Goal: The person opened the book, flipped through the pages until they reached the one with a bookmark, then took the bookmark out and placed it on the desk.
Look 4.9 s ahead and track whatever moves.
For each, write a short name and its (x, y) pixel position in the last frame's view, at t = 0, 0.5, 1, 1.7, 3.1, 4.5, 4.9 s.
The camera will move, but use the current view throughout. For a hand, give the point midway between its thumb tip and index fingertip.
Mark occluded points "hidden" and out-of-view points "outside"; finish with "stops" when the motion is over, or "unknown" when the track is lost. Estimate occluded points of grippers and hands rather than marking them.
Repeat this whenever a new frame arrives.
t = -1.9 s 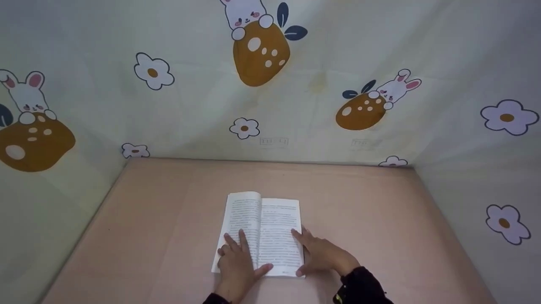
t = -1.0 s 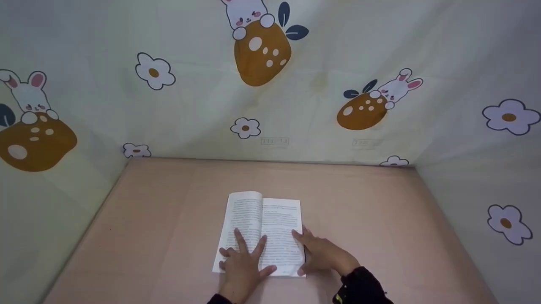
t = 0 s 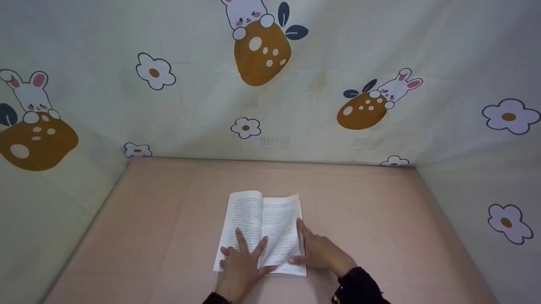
left hand: (267, 255) (260, 247) (246, 248) (241, 246) (255, 250) (265, 251) (269, 258)

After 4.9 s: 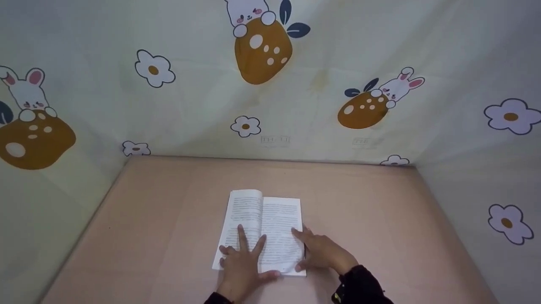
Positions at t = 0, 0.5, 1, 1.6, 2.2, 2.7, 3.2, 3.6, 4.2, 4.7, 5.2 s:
left hand: (269, 257) (266, 253) (260, 246) (245, 250) (239, 246) (240, 248) (254, 250) (261, 250) (274, 260) stops

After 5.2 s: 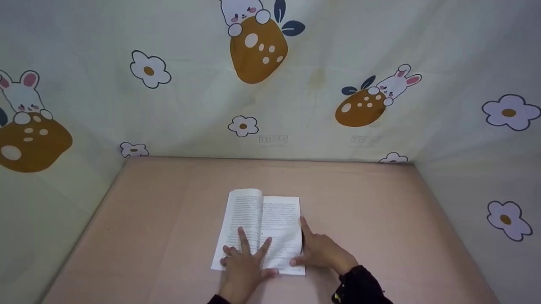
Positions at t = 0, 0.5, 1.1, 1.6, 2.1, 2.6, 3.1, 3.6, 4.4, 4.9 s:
left hand: (272, 257) (266, 252) (250, 242) (240, 246) (242, 234) (232, 248) (247, 249) (259, 247) (270, 252) (273, 257)
right hand: (293, 242) (294, 246) (292, 244) (289, 249) (290, 249) (290, 250) (291, 251) (291, 254) (291, 252) (289, 250)

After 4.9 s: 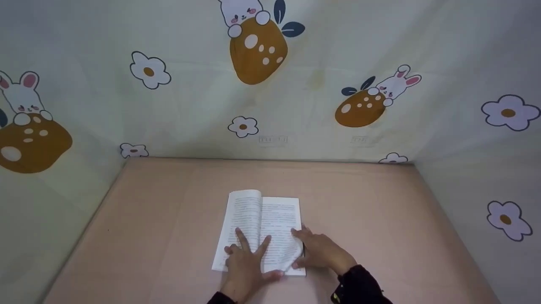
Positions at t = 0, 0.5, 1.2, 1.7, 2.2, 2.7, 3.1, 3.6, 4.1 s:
left hand: (273, 258) (268, 253) (263, 252) (256, 245) (251, 243) (239, 247) (237, 247) (246, 250) (255, 252)

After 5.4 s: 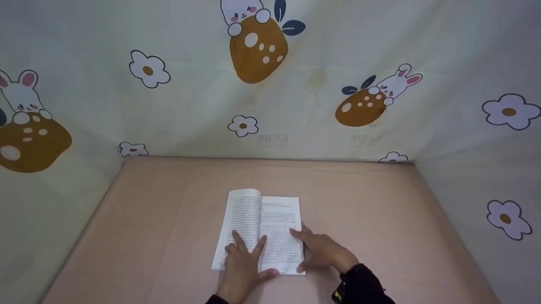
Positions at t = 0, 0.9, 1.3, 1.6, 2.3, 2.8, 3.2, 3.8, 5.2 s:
left hand: (268, 257) (264, 255) (255, 243) (237, 250) (239, 246) (237, 249) (246, 248) stops

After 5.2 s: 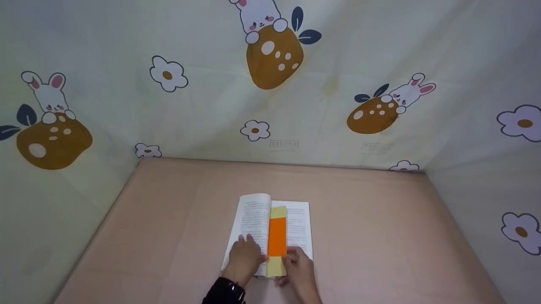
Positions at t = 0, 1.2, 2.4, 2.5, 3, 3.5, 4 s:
orange and yellow bookmark: (277, 240) (341, 241) stops
right hand: (281, 256) (349, 262) (352, 264) (353, 264) (351, 264) stops

